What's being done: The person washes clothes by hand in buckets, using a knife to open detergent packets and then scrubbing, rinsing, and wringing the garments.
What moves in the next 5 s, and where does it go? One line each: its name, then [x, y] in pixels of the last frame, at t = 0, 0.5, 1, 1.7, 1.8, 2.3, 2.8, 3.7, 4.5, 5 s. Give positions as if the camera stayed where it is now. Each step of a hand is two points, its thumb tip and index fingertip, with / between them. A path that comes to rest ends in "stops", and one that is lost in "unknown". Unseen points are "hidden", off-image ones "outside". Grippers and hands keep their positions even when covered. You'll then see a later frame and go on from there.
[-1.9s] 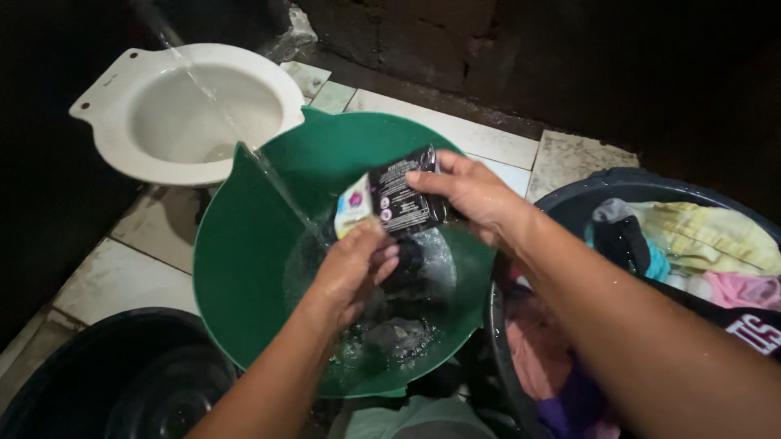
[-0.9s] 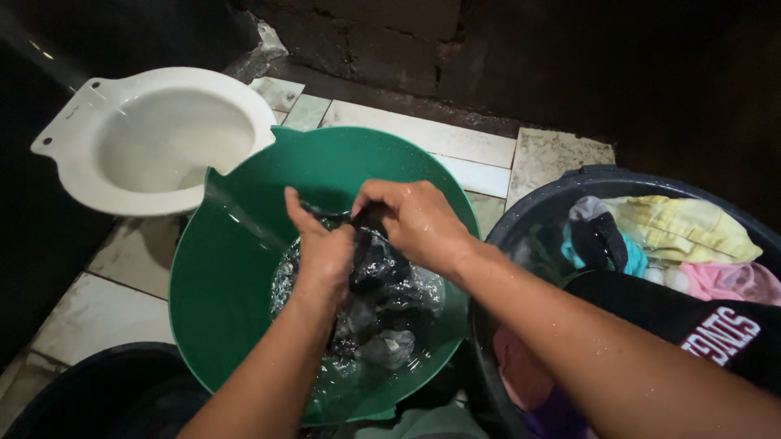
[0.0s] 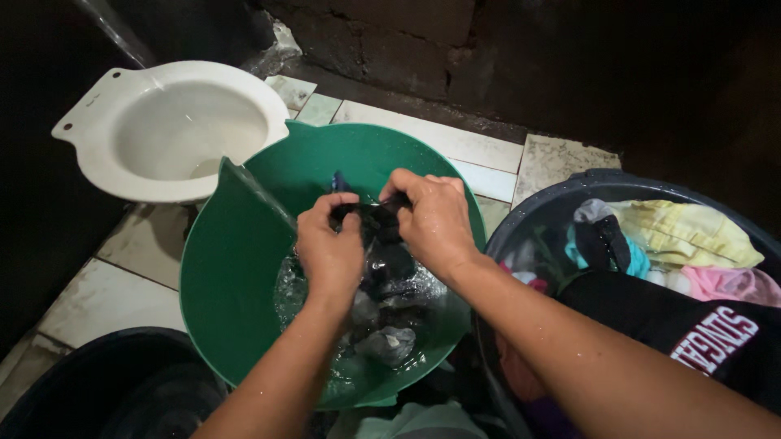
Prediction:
black detergent packet: [370, 212] [411, 187] outside hidden hidden hidden hidden hidden hidden hidden
yellow garment: [686, 234] [686, 234] [686, 234] [686, 234] [686, 234] [583, 229] [583, 237] outside [564, 237] [643, 211]
left hand: [353, 216]/[350, 201] [386, 180]/[376, 143] outside outside [705, 275]/[731, 237] [572, 256]/[560, 230] [572, 262]/[565, 240] outside/[766, 98] [559, 269]/[550, 241] [617, 234]/[638, 172]
right hand: [404, 208]/[390, 198] [421, 193]/[422, 149] outside outside [729, 309]/[750, 269] [577, 264]/[580, 240] [593, 249]/[603, 243] outside [568, 262]/[576, 244] [672, 214]/[671, 201]

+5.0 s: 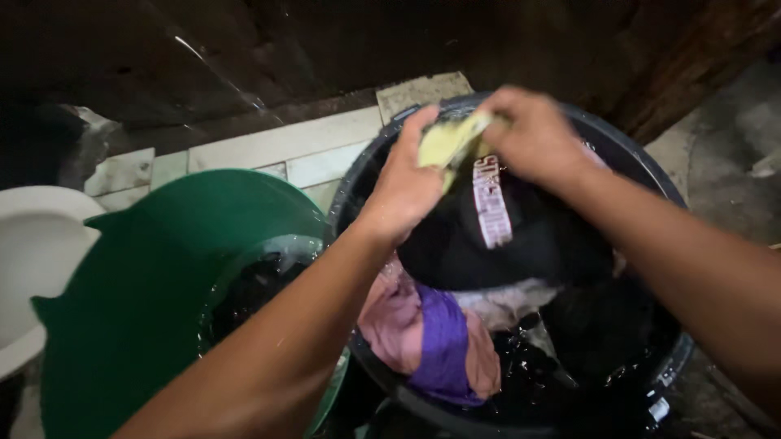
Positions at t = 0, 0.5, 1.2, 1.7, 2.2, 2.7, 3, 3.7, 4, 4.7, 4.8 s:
yellow garment: [451, 141] [593, 102] [541, 173] [459, 227] [198, 373] stops
black Singapore cap: [506, 232] [506, 232] hidden hidden [495, 245] [491, 223] [482, 223] [476, 224] [550, 120] [579, 202] [593, 205]
left hand: [446, 171]/[435, 107] [642, 150]/[579, 61] [554, 124]/[588, 150] [488, 181]/[497, 179] [318, 251]/[311, 258] [482, 207]/[460, 171] [475, 203]/[441, 181] [440, 174]/[434, 168] [588, 76]/[544, 97] [484, 165]/[506, 187] [515, 155]/[528, 162]
right hand: [484, 128]/[479, 115] [567, 113]/[543, 123] [555, 143]/[544, 141] [455, 291]/[481, 238] [491, 198]/[502, 168] [480, 177]/[488, 159] [466, 175]/[478, 163] [500, 142]/[508, 155] [636, 89]/[551, 96] [575, 156]/[545, 135] [578, 153]/[538, 133]

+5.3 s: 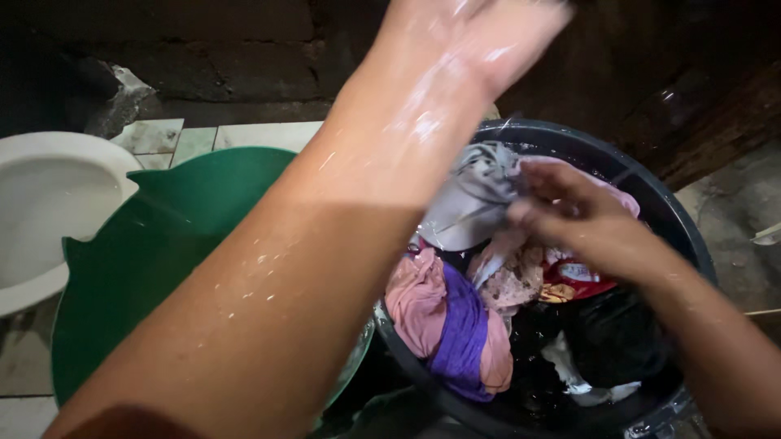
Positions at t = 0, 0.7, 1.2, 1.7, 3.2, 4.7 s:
black Singapore cap: [411, 231] [257, 254] stops
gray cap: [470, 195] [450, 169] [507, 169] [467, 211] [507, 156] hidden
red, black and white socks: hidden [402, 232] [402, 232] hidden hidden [575, 215]
left hand: outside [355, 197]/[334, 176] [472, 216]/[490, 154] [447, 251]/[449, 194] [461, 146]/[505, 145] [446, 143]/[458, 137]
right hand: [523, 210]/[523, 172] [466, 197]/[484, 139] [543, 191]/[494, 153] [501, 208]/[497, 202] [540, 150]/[557, 134] [566, 153]/[580, 159]

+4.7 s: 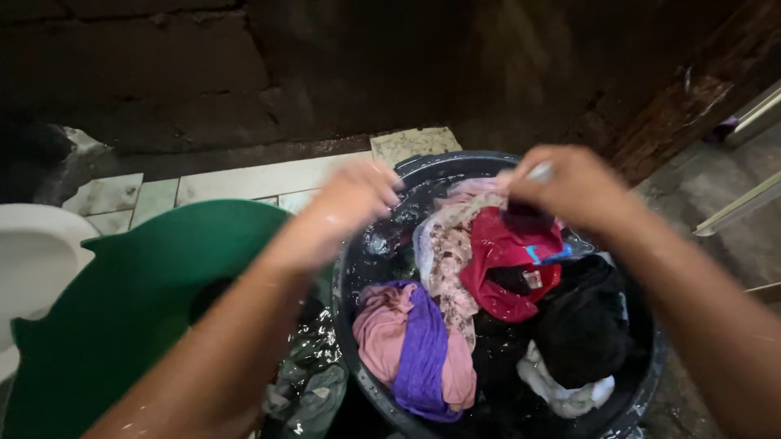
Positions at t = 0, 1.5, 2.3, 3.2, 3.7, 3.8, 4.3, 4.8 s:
red, black and white socks: [512, 244] [394, 256] [377, 257] [371, 255] [268, 342] [253, 355] stops
salmon pink garment: [383, 332] [383, 332] [383, 332] [383, 332] [383, 332] [361, 334] [404, 284] [399, 271]
left hand: [385, 191]/[396, 184] [393, 277]/[396, 260] [313, 195]/[347, 199] [388, 203]/[406, 201] [268, 224]/[269, 219] [300, 222]/[307, 216] [407, 241]/[394, 267] [372, 262]/[382, 245]
right hand: [499, 185]/[513, 189] [415, 266]/[409, 249] [404, 256]/[379, 227] [374, 248]/[383, 220] [370, 294]/[378, 275] [364, 291]/[373, 279] [517, 150]/[500, 177] [476, 193]/[472, 172]

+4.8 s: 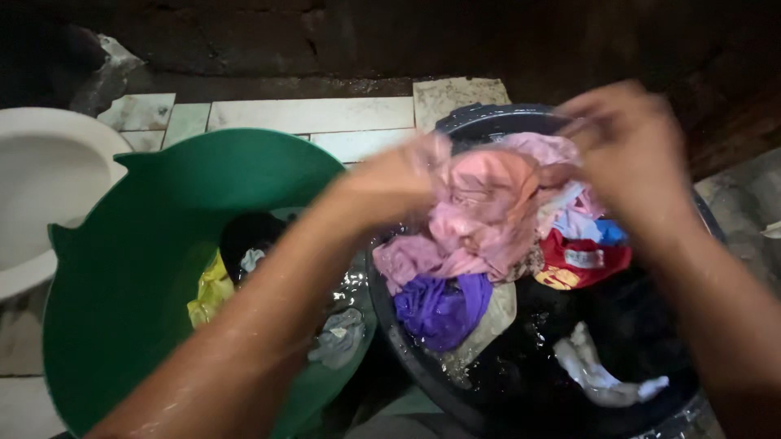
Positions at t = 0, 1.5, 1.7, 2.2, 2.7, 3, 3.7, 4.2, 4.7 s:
salmon pink garment: [482, 207] [459, 176] stops
red printed garment: [580, 260] [623, 180] [607, 179] [492, 203] [506, 198] [589, 175] [512, 201] [532, 223] [282, 253]
cream white garment: [486, 323] [466, 305] [457, 291] [481, 319] stops
left hand: [435, 198]/[445, 183] [459, 259]/[472, 256] [451, 223]/[463, 217] [518, 288]/[490, 270] [505, 231]/[498, 181] [461, 160]/[498, 183] [509, 161]/[529, 171] [532, 201]/[568, 207] [280, 199]/[273, 180]
right hand: [564, 142]/[565, 117] [623, 175]/[639, 138] [587, 220]/[585, 176] [491, 233]/[511, 229] [508, 208]/[524, 201] [555, 147]/[545, 160] [468, 215]/[511, 166] [497, 192]/[519, 207] [504, 280]/[500, 232]

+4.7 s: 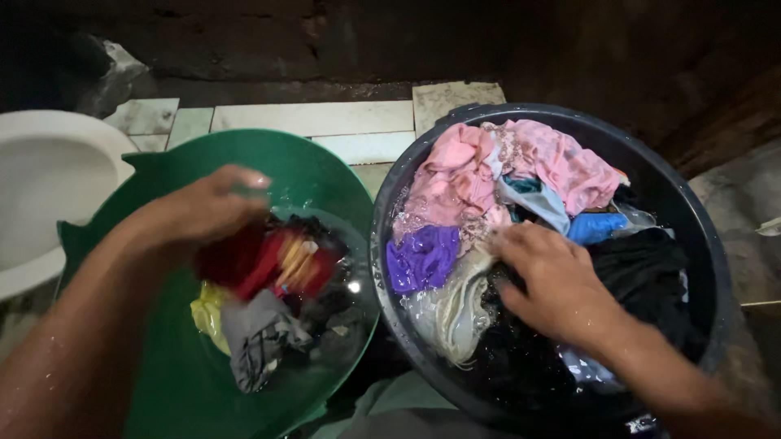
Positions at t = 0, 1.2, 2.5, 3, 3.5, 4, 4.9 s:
red printed garment: [269, 260] [207, 335] [207, 335] [207, 335] [207, 335] [207, 335] hidden
black and maroon cap: hidden [476, 276] [546, 190] [201, 165] [212, 291] stops
purple garment: [422, 257] [422, 257] [422, 257] [422, 257] [412, 263] [495, 225] [446, 193]
cream white garment: [454, 305] [454, 305] [454, 305] [454, 305] [454, 305] [496, 296] [480, 294]
left hand: [266, 208]/[259, 190] [452, 260]/[458, 250] [485, 169]/[499, 173] [153, 193]/[197, 207] [219, 256]/[205, 220] [451, 204]/[441, 226] [428, 157]/[449, 183]
right hand: [492, 277]/[485, 231] [465, 249]/[488, 227] [592, 137]/[592, 153] [432, 238]/[435, 232] [448, 261]/[431, 237] [575, 211]/[568, 182] [493, 200]/[490, 205]

